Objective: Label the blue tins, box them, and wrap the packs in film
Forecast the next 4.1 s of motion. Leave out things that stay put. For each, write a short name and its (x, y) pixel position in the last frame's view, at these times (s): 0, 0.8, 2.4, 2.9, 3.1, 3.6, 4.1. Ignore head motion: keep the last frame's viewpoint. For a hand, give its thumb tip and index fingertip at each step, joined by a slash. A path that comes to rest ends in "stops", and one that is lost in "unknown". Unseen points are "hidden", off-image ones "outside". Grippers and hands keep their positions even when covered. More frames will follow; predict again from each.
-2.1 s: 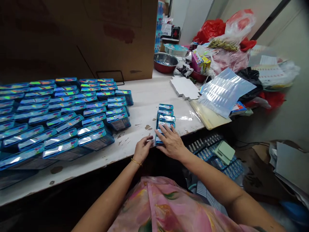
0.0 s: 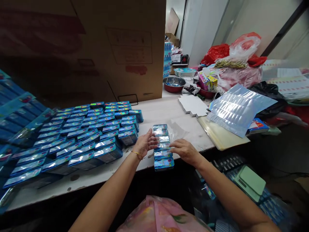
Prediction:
tray pack of six blue tins: (162, 148) (159, 154) (166, 146) stops
clear film sleeve: (169, 134) (159, 138) (157, 114) (158, 122) stops
left hand: (152, 129)/(156, 135) (150, 141)/(147, 134) unknown
right hand: (172, 150)/(168, 152) (171, 139)/(167, 139) (164, 127)/(165, 123) (165, 135)/(167, 132) (166, 138)/(167, 132) (169, 131)/(167, 132) (169, 131)/(167, 133)

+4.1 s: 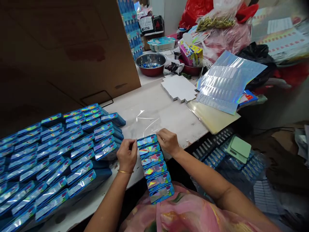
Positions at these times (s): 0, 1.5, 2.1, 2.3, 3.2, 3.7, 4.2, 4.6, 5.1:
tray pack of six blue tins: (154, 168) (154, 168) (154, 168) (154, 168) (157, 169) (156, 168) (150, 153) (149, 151) (147, 154)
clear film sleeve: (145, 124) (148, 121) (147, 128) (147, 134) (155, 156) (156, 161) (150, 151) (149, 151) (147, 154)
left hand: (136, 141)/(136, 142) (138, 153)/(139, 151) (138, 150)/(137, 155) (138, 160)/(137, 165) (146, 190)/(144, 193) unknown
right hand: (158, 134)/(156, 135) (159, 145)/(158, 145) (162, 142)/(163, 144) (164, 149)/(165, 152) (174, 177)/(175, 181) (171, 188)/(172, 190) (159, 194)/(157, 197) (149, 187)/(142, 181) (160, 154)/(157, 156)

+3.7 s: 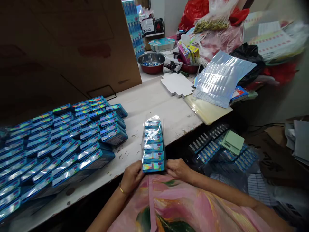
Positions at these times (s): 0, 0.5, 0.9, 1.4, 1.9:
tray pack of six blue tins: (154, 147) (149, 136) (148, 135) stops
clear film sleeve: (154, 143) (149, 136) (148, 135) stops
right hand: (167, 166)/(167, 169) (156, 171)/(155, 173) (147, 165)/(141, 161) (157, 134)/(155, 136) (154, 110)/(157, 110)

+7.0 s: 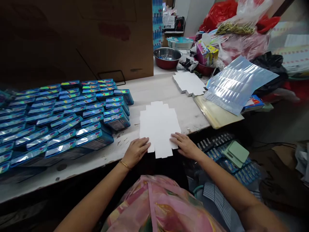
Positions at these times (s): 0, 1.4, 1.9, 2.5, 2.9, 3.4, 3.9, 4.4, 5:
white and blue folding card tray: (159, 129) (157, 120) (153, 120) (153, 119) (156, 131) (155, 152) (154, 153) (150, 153) (149, 157)
left hand: (147, 149)/(151, 145) (160, 140)/(159, 142) (153, 135)/(156, 134) (161, 142)/(160, 141) (158, 158)/(156, 155) (135, 134)/(138, 126) (135, 137)/(141, 124) (137, 135)/(141, 126) unknown
right hand: (177, 148)/(171, 139) (168, 143)/(163, 141) (169, 136)/(163, 129) (166, 140)/(160, 135) (171, 122)/(175, 114) (166, 137)/(165, 125) (159, 131)/(151, 127) (155, 132)/(147, 129) (153, 134)/(147, 132)

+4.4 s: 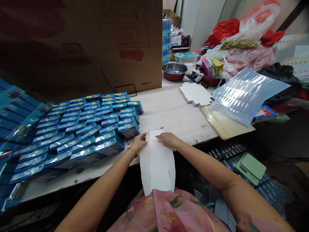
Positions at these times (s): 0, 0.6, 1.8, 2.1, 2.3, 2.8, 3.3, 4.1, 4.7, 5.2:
white and blue folding card tray: (158, 162) (157, 165) (159, 166) (159, 166) (159, 168) (167, 144) (165, 138) (163, 140) (164, 142) (165, 137)
right hand: (163, 141)/(155, 138) (161, 143)/(155, 141) (165, 141)/(162, 142) (161, 138)/(160, 140) (161, 145)/(159, 142) unknown

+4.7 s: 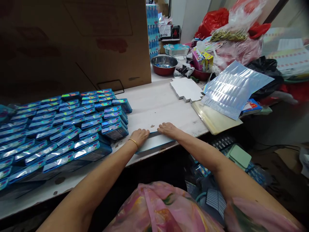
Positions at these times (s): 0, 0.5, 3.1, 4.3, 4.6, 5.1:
white and blue folding card tray: (154, 142) (155, 137) (154, 140) (149, 147) stops
bunch of four blue tins: (114, 122) (114, 122) (154, 123) stops
blue tin with holographic label: (90, 151) (90, 151) (90, 151) (124, 149) (121, 156) (133, 167)
blue tin with holographic label: (87, 140) (87, 140) (87, 140) (97, 152) (117, 146) (129, 154)
left hand: (145, 135)/(146, 135) (148, 141)/(145, 132) (140, 121)/(139, 115) (90, 159)/(91, 150) (110, 154)/(113, 143) (137, 166)/(120, 149)
right hand: (162, 130)/(159, 130) (160, 132)/(163, 120) (155, 112)/(158, 104) (132, 147)/(116, 147) (128, 156)/(115, 150) (137, 154)/(131, 142)

